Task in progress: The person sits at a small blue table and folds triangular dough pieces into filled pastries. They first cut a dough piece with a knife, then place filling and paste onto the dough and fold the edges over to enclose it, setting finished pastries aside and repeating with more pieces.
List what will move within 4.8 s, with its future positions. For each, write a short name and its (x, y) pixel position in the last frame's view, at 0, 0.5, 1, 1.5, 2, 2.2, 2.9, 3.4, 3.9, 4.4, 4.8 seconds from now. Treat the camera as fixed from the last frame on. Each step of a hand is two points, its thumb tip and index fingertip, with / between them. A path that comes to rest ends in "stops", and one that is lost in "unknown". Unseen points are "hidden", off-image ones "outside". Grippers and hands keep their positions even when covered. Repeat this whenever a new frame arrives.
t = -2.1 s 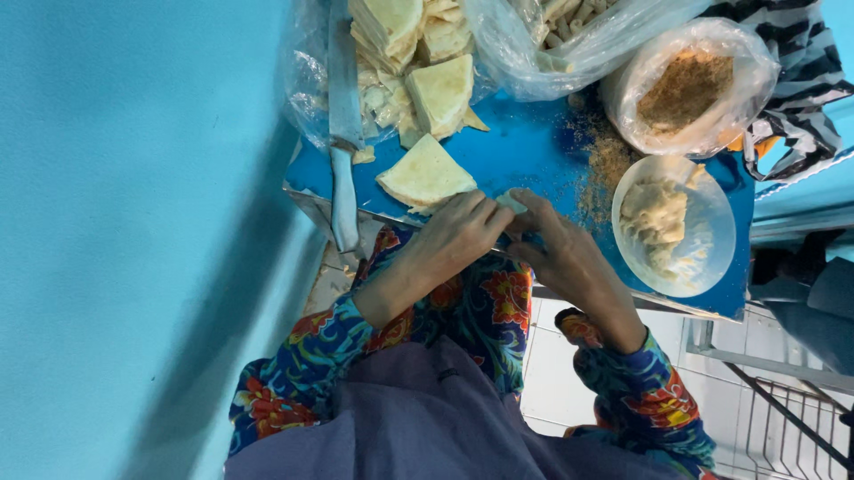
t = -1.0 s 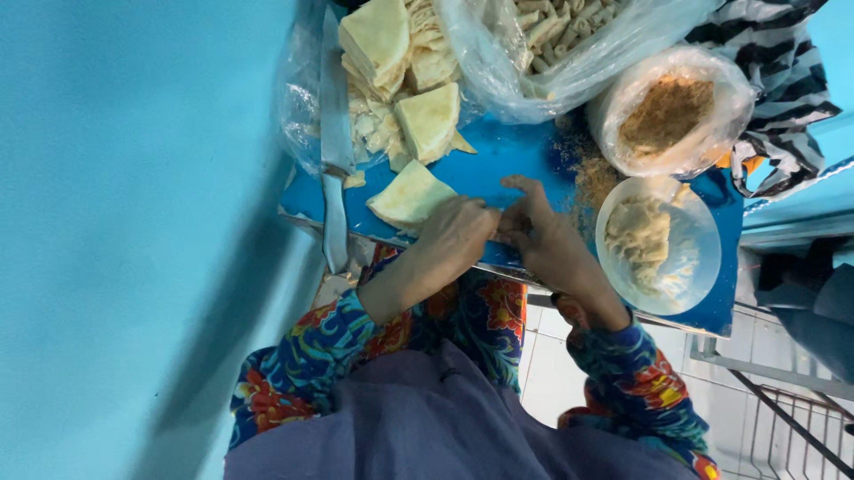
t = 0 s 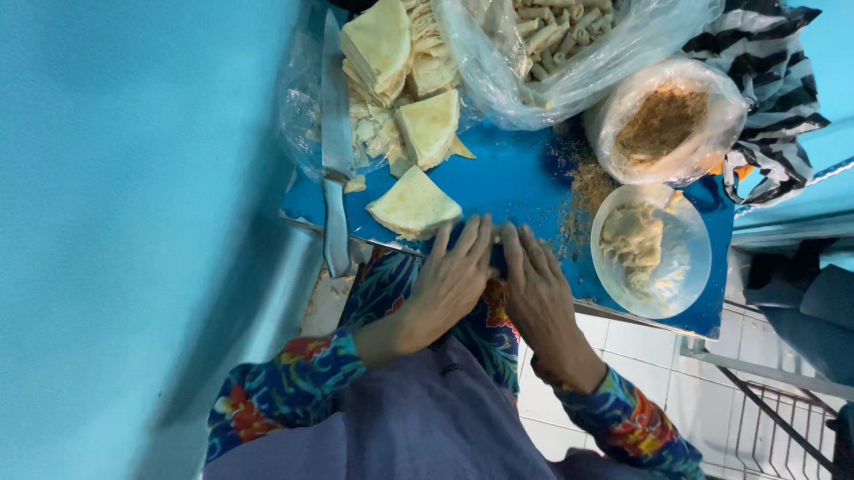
triangular dough wrapper: (414, 203) (414, 203) (414, 203) (407, 191) (424, 190) (464, 187) (569, 217) (504, 257) (508, 259) (506, 258) (495, 256)
left hand: (491, 268)/(486, 229) (422, 228)/(410, 202) (414, 228)/(409, 213) (410, 230)/(408, 223) (403, 240)/(412, 213) (427, 241)/(419, 212) (415, 218)/(394, 177) (478, 279)/(479, 273) (483, 283)/(489, 269) (479, 281)/(489, 269) (472, 278)/(486, 265)
right hand: (507, 266)/(505, 226) (525, 207)/(523, 156) (428, 214)/(430, 160) (422, 219)/(420, 163) (445, 191)/(456, 159) (480, 197)/(501, 168) (557, 242)/(591, 214) (633, 288)/(640, 255) (654, 333)/(639, 293) (612, 305)/(586, 270) (513, 251)/(498, 210)

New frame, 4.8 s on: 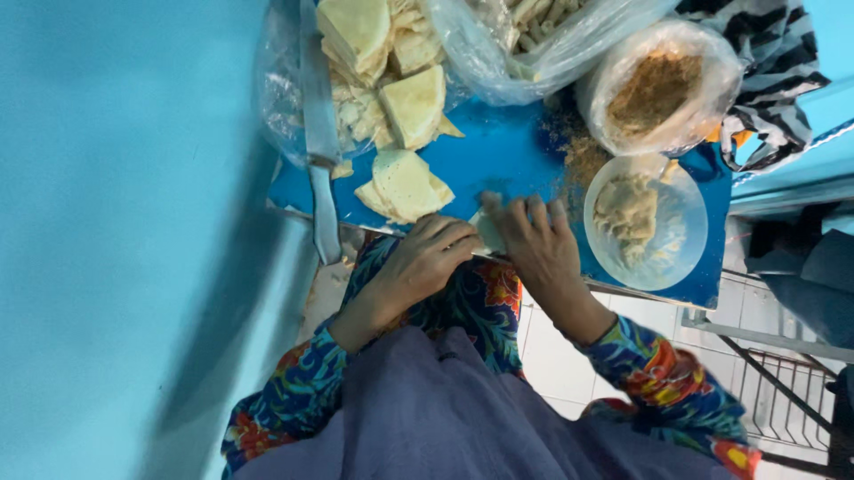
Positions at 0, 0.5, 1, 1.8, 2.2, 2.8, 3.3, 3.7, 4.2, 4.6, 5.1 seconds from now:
left hand: (464, 255)/(478, 242) (463, 252)/(477, 241) (461, 251)/(478, 239) (466, 253)/(477, 238) (468, 250)/(480, 236) (467, 256)/(477, 241) (465, 250)/(469, 236) (469, 243)/(456, 227) (467, 237)/(459, 232) (479, 251)/(482, 239) (480, 257)/(486, 240)
right hand: (505, 227)/(488, 185) (504, 245)/(484, 198) (498, 246)/(479, 205) (628, 255)/(591, 229) (608, 275)/(602, 253) (651, 147)/(663, 125) (608, 77)/(644, 18) (571, 174)/(588, 150) (522, 242)/(523, 229) (525, 239)/(534, 210) (518, 239)/(516, 212)

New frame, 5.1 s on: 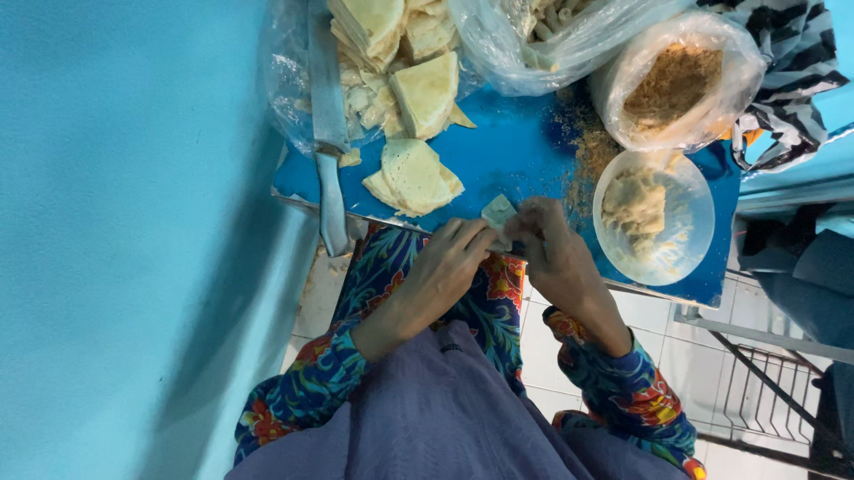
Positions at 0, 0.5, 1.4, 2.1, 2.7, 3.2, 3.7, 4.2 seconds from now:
triangular dough wrapper: (500, 220) (499, 207) (503, 203) (503, 210) (505, 185) hidden hidden hidden
triangular dough wrapper: (412, 172) (412, 172) (412, 172) (412, 172) (412, 172) (416, 171) (481, 240) (503, 225)
left hand: (487, 252)/(494, 235) (478, 231)/(490, 219) (492, 226)/(494, 214) (485, 250)/(481, 219) (422, 205)/(408, 178) (420, 194)/(410, 183) (444, 220)/(425, 177) (475, 246)/(479, 233)
right hand: (527, 235)/(527, 208) (506, 228)/(508, 188) (514, 225)/(519, 192) (518, 239)/(520, 212) (526, 172)/(532, 130) (440, 162)/(459, 101) (494, 222)/(494, 149) (646, 259)/(650, 223)

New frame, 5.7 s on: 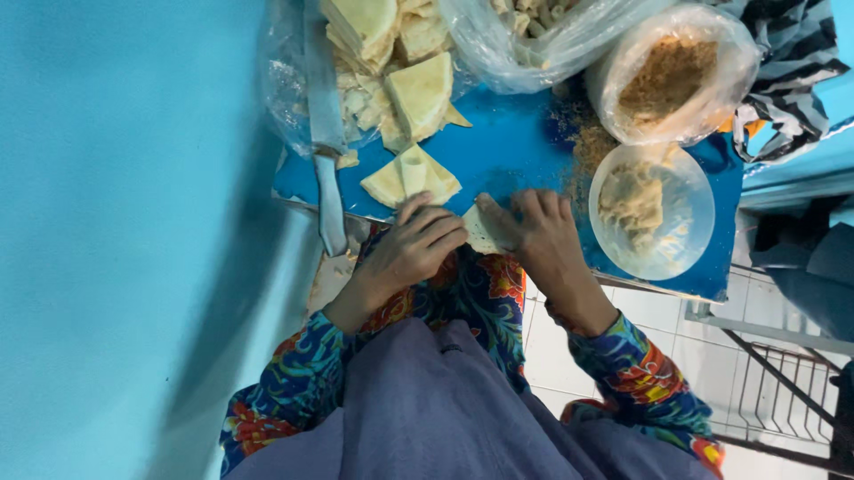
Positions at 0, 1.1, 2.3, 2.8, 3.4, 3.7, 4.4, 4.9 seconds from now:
triangular dough wrapper: (486, 229) (487, 225) (483, 227) (488, 223) (487, 222) (487, 221) (486, 211) (493, 213)
left hand: (452, 240)/(462, 234) (455, 236)/(462, 231) (464, 244)/(461, 236) (462, 235)/(460, 233) (465, 254)/(478, 238) (465, 255)/(477, 240) (472, 235)/(483, 229) (475, 236)/(484, 227)
right hand: (502, 243)/(484, 199) (516, 251)/(499, 222) (485, 222)/(501, 202) (521, 251)/(515, 236) (508, 254)/(505, 240) (503, 246)/(510, 225) (507, 248)/(491, 194) (497, 245)/(497, 201)

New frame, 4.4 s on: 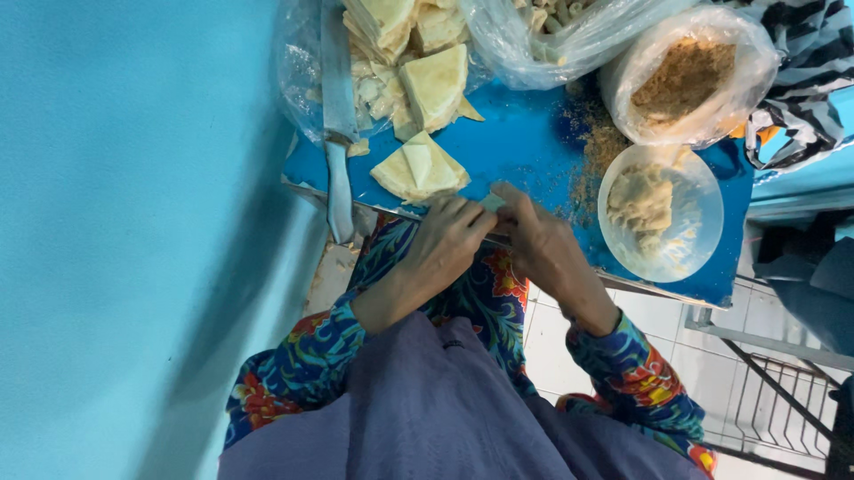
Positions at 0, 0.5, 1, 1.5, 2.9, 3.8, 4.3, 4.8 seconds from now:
triangular dough wrapper: (419, 164) (419, 164) (419, 164) (419, 164) (425, 161) (591, 168) (508, 218) (505, 220)
left hand: (478, 228)/(490, 222) (481, 229)/(490, 221) (489, 218)/(486, 210) (477, 220)/(482, 213) (412, 200)/(418, 173) (416, 195)/(414, 162) (482, 241)/(498, 216) (481, 242)/(487, 226)
right hand: (513, 242)/(500, 187) (503, 239)/(506, 195) (503, 224)/(509, 184) (512, 224)/(511, 189) (437, 181)/(462, 110) (571, 171)/(604, 139) (634, 268)/(645, 227) (639, 281)/(637, 252)

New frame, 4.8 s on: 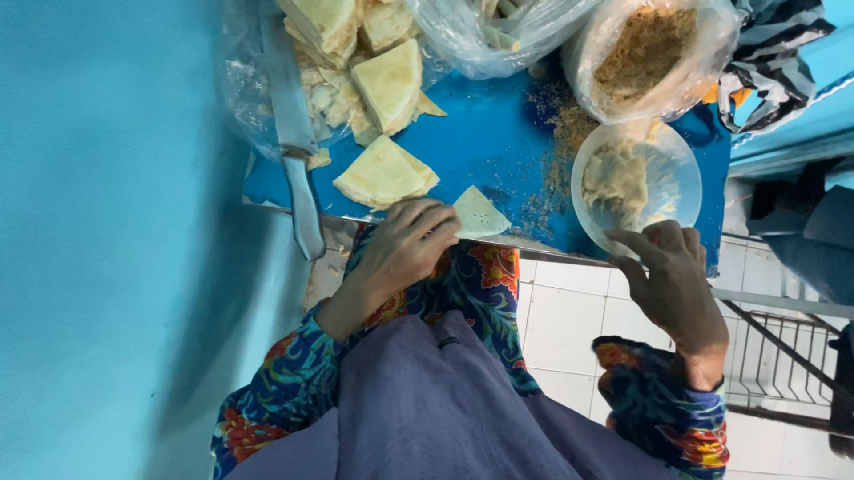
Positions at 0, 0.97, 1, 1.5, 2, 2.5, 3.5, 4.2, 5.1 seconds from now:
left hand: (454, 241)/(457, 226) (443, 237)/(451, 229) (443, 237)/(451, 229) (442, 237)/(452, 226) (443, 238)/(448, 228) (446, 240)/(450, 231) (449, 242)/(454, 223) (455, 238)/(462, 223) (453, 217)/(459, 213)
right hand: (617, 263)/(612, 235) (538, 202)/(518, 193) (551, 201)/(526, 196) (599, 36)/(618, 4) (590, 35)/outside (466, 227)/(466, 205) (497, 227)/(506, 195) (472, 247)/(475, 199) (474, 234)/(472, 182)

